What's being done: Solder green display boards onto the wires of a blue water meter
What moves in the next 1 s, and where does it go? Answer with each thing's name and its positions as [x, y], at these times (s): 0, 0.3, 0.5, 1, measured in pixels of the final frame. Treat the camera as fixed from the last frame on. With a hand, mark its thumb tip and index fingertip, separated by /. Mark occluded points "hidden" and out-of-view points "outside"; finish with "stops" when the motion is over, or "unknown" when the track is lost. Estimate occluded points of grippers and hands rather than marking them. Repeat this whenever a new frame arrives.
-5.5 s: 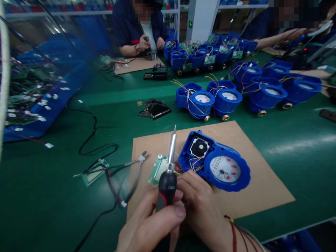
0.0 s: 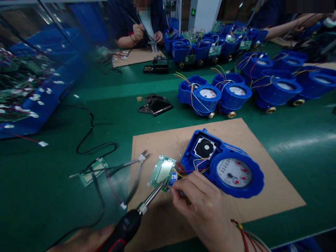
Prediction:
black and red soldering iron: hidden [142, 187] [165, 185] [154, 193]
right hand: [179, 187]/[175, 194] [179, 188]/[176, 195] [182, 188]/[180, 200] [178, 191]/[176, 197]

